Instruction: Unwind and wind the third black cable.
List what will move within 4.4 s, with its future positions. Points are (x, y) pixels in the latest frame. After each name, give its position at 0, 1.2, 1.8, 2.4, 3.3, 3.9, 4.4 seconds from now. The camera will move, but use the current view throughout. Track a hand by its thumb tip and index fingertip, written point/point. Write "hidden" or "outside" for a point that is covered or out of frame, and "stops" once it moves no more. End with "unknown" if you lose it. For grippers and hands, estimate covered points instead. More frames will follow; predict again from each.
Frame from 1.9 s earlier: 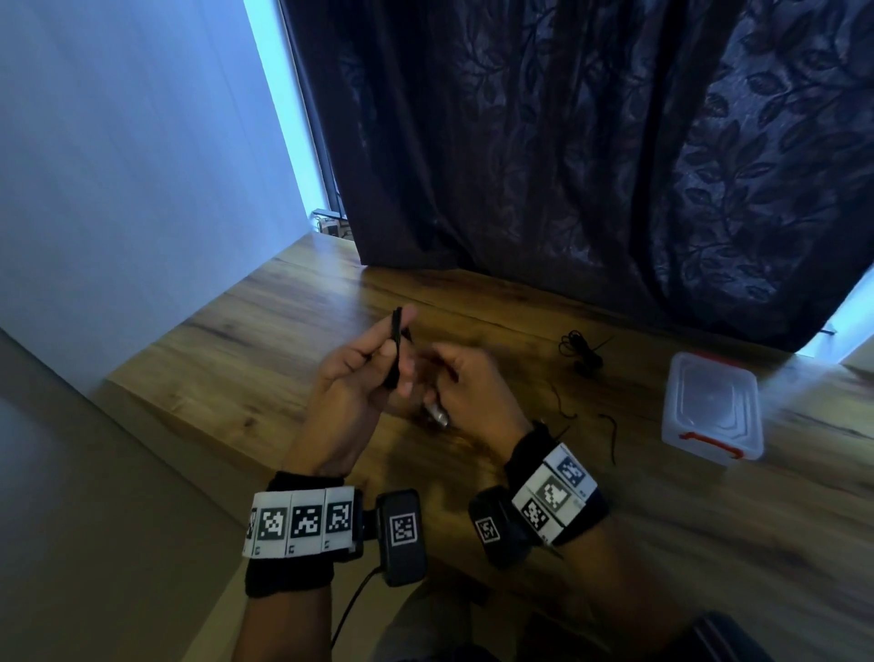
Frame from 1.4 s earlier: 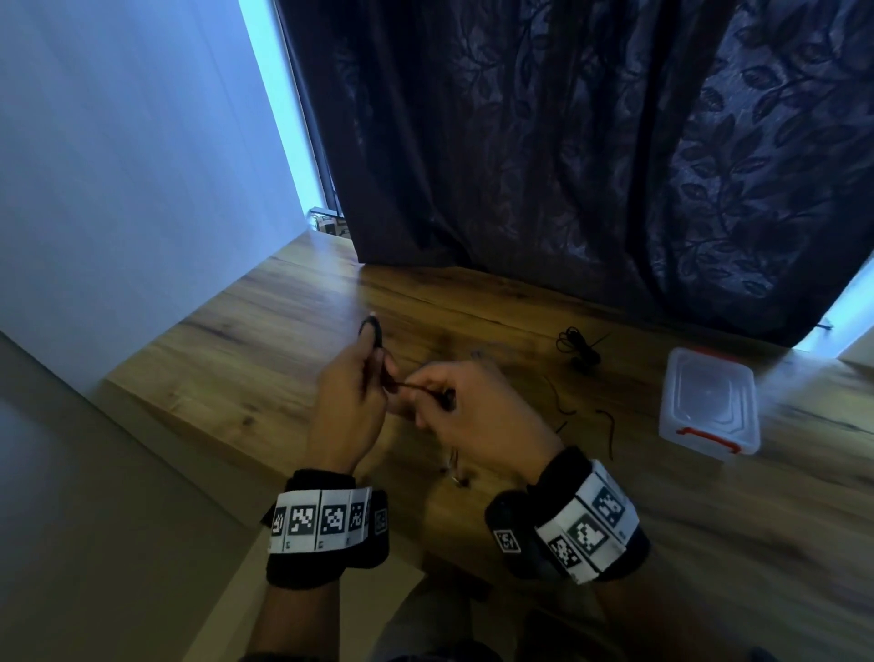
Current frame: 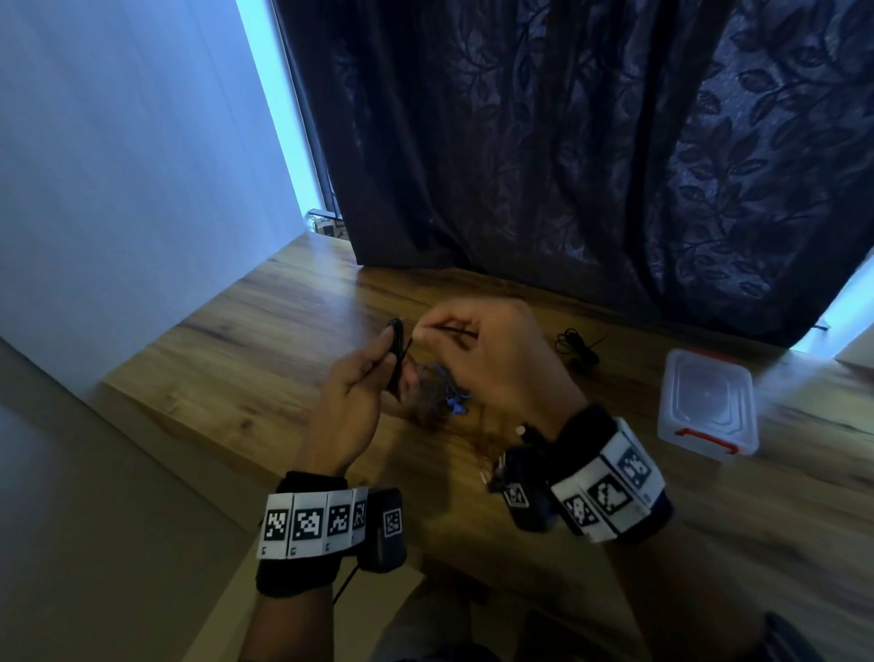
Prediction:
black cable with metal plugs: (397, 358) (412, 362) (431, 365) (439, 377) (438, 383) (442, 364) (445, 380)
left hand: (389, 350)/(421, 349) (403, 362)/(432, 360) (431, 364)/(429, 398) (428, 366)/(444, 380) (428, 350)/(437, 378) (430, 366)/(425, 368) (426, 383)/(425, 386)
right hand: (422, 331)/(415, 337) (424, 371)/(414, 370) (442, 356)/(424, 349) (444, 360)/(439, 359) (447, 350)/(444, 348) (456, 353)/(452, 345) (484, 370)/(475, 356)

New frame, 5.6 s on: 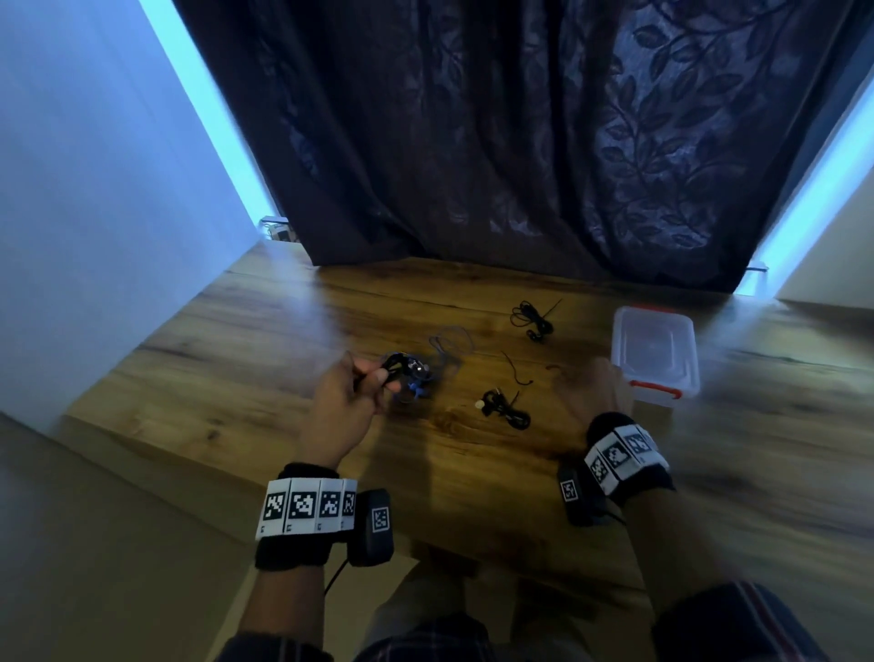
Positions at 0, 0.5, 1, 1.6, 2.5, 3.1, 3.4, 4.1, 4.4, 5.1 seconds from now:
black cable with metal plugs: (400, 366) (418, 350) (414, 356) (392, 339) (385, 341) (382, 335) (382, 335) (378, 335) (378, 335) (352, 361)
black twist tie: (554, 367) (401, 335) hidden hidden hidden hidden hidden hidden hidden hidden
left hand: (377, 373)/(377, 379) (398, 359)/(396, 359) (391, 362)/(378, 350) (372, 344)/(366, 347) (379, 348)/(381, 336) (371, 339)/(371, 329) (371, 340)/(372, 330) (365, 340)/(367, 330) (366, 339)/(368, 329) (375, 348)/(374, 343)
right hand: (562, 381)/(572, 395) (414, 364)/(407, 351) (415, 368)/(399, 351) (391, 363)/(428, 340) (388, 350)/(397, 340) (384, 360)/(381, 342) (381, 360)/(379, 341) (379, 359)/(375, 339) (377, 359)/(375, 338) (381, 348)/(374, 349)

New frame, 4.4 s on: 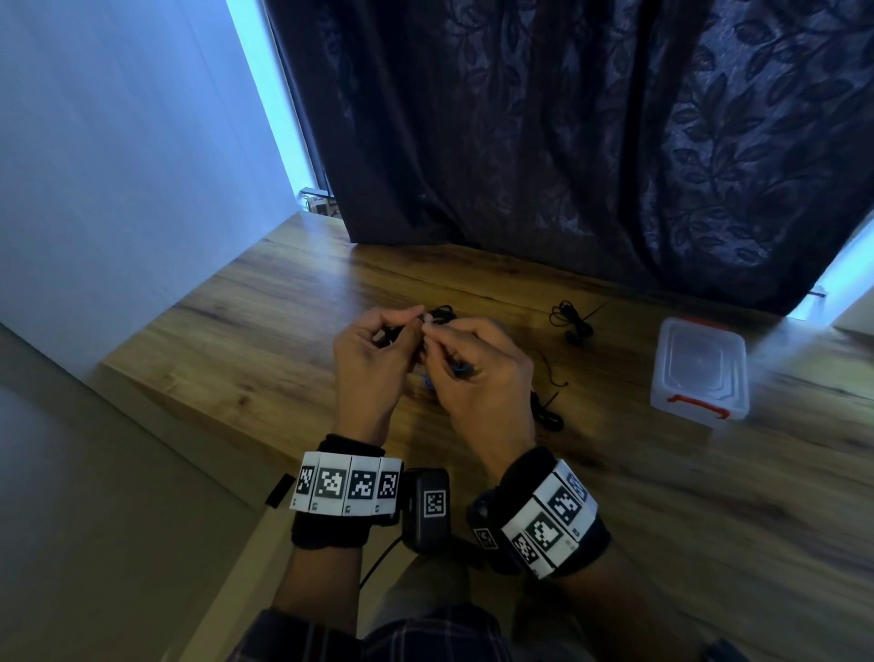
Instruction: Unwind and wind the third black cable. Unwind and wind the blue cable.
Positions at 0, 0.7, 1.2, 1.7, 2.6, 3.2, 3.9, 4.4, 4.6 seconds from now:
black cable with metal plugs: (429, 321) (399, 344) (405, 352) (399, 354) (402, 358) (423, 365) (597, 383) (610, 399) (610, 399)
blue earphone cable: (430, 381) (430, 381) (430, 381) (430, 381) (430, 381) (430, 381) (430, 381) (430, 381) (412, 327)
left hand: (419, 323)/(420, 313) (425, 333)/(426, 328) (425, 348)/(432, 339) (433, 348)/(438, 343) (437, 352)/(435, 350) (451, 361)/(454, 355) (368, 365)/(384, 361) (348, 360)/(360, 359) (334, 358)/(347, 355)
right hand: (430, 345)/(430, 324) (433, 335)/(427, 335) (442, 337)/(434, 335) (445, 336)/(438, 332) (432, 337)/(432, 333) (455, 345)/(450, 341) (615, 384)/(616, 376) (467, 351)/(469, 353) (467, 347)/(466, 347)

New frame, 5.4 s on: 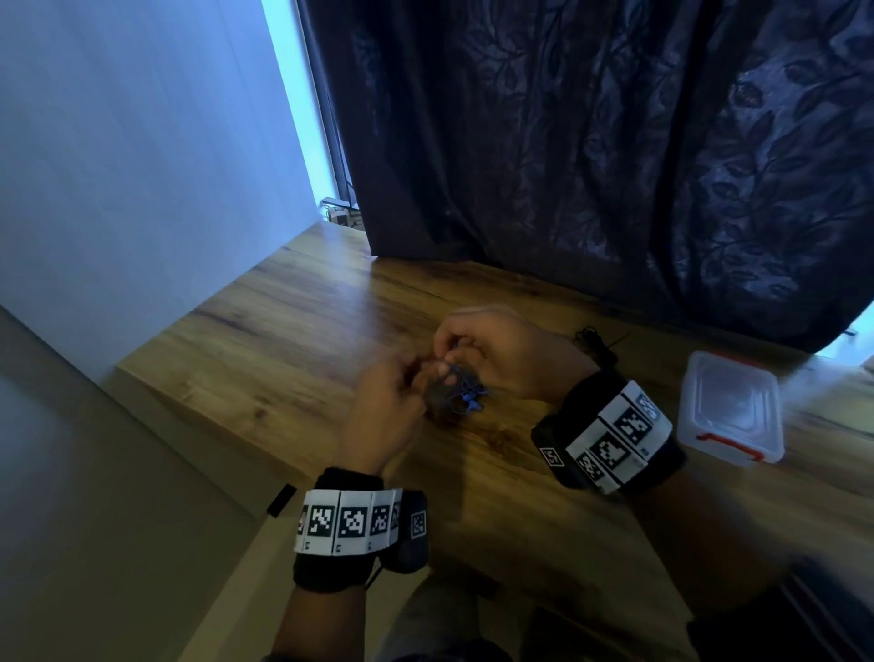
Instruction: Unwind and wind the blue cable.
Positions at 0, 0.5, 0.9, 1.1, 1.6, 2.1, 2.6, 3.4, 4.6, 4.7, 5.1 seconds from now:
blue earphone cable: (457, 389) (451, 427) (469, 433) (488, 428) (463, 407) (521, 418) (499, 406) (451, 370) (483, 364) (480, 361) (438, 363)
left hand: (441, 367)/(448, 357) (437, 377)/(454, 376) (440, 383)/(459, 372) (442, 384)/(461, 366) (417, 366)/(417, 317) (430, 359)/(457, 353) (438, 370)/(459, 344) (415, 364)/(421, 318) (423, 359)/(455, 348) (428, 358)/(453, 335) (405, 343)/(419, 303)
right hand: (455, 354)/(444, 359) (455, 350)/(443, 353) (450, 345)/(440, 339) (455, 342)/(443, 334) (428, 428)/(428, 439) (453, 334)/(450, 327) (454, 326)/(444, 323) (436, 415)/(428, 420) (456, 323)/(445, 324) (458, 306)/(447, 304) (421, 421)/(405, 427)

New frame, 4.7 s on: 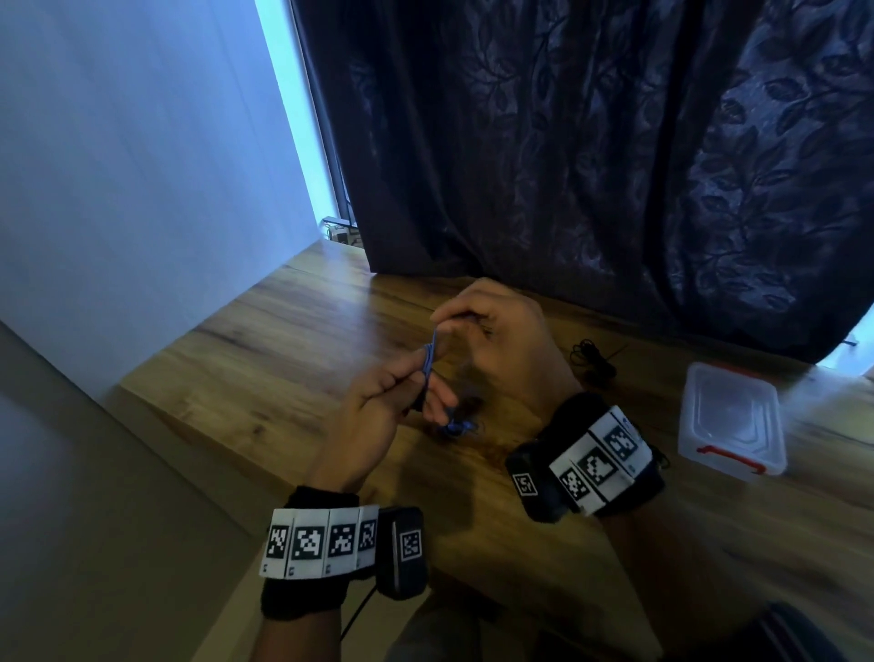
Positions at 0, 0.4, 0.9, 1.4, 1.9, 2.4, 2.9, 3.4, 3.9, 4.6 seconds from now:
blue earphone cable: (429, 364) (400, 360) (426, 368) (376, 358) (396, 356) (404, 359) (410, 347) (380, 342) (416, 358) (420, 358)
left hand: (419, 371)/(444, 348) (396, 356)/(410, 317) (419, 375)/(445, 352) (371, 353)/(380, 319) (397, 352)/(418, 333) (401, 370)/(426, 353) (405, 359)/(429, 329) (385, 351)/(413, 335) (416, 370)/(438, 372) (429, 366)/(438, 361)
right hand: (449, 320)/(438, 318) (414, 434)/(398, 441) (445, 324)/(436, 322) (411, 414)/(398, 421) (412, 406)/(402, 416) (426, 382)/(419, 385) (427, 313)/(416, 313) (406, 407)/(385, 417) (438, 389)/(434, 393) (454, 357)/(445, 341)

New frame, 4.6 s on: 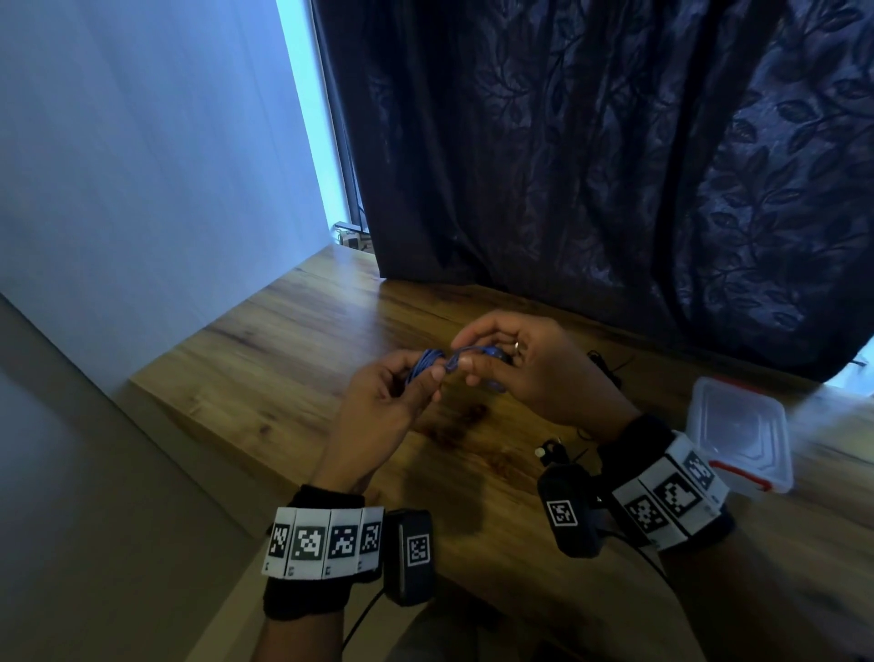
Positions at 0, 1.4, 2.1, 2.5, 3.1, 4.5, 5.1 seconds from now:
blue earphone cable: (432, 362) (408, 363) (417, 359) (426, 358) (428, 358) (416, 357) (428, 364)
left hand: (440, 370)/(448, 366) (426, 358)/(436, 359) (434, 358)/(443, 357) (439, 360)/(446, 356) (439, 361)/(446, 360) (431, 357)/(439, 356) (446, 371)/(449, 368)
right hand: (465, 362)/(457, 346) (451, 370)/(442, 346) (443, 369)/(452, 347) (446, 372)/(459, 358) (450, 364)/(462, 366) (461, 329)/(452, 339) (464, 329)/(461, 333)

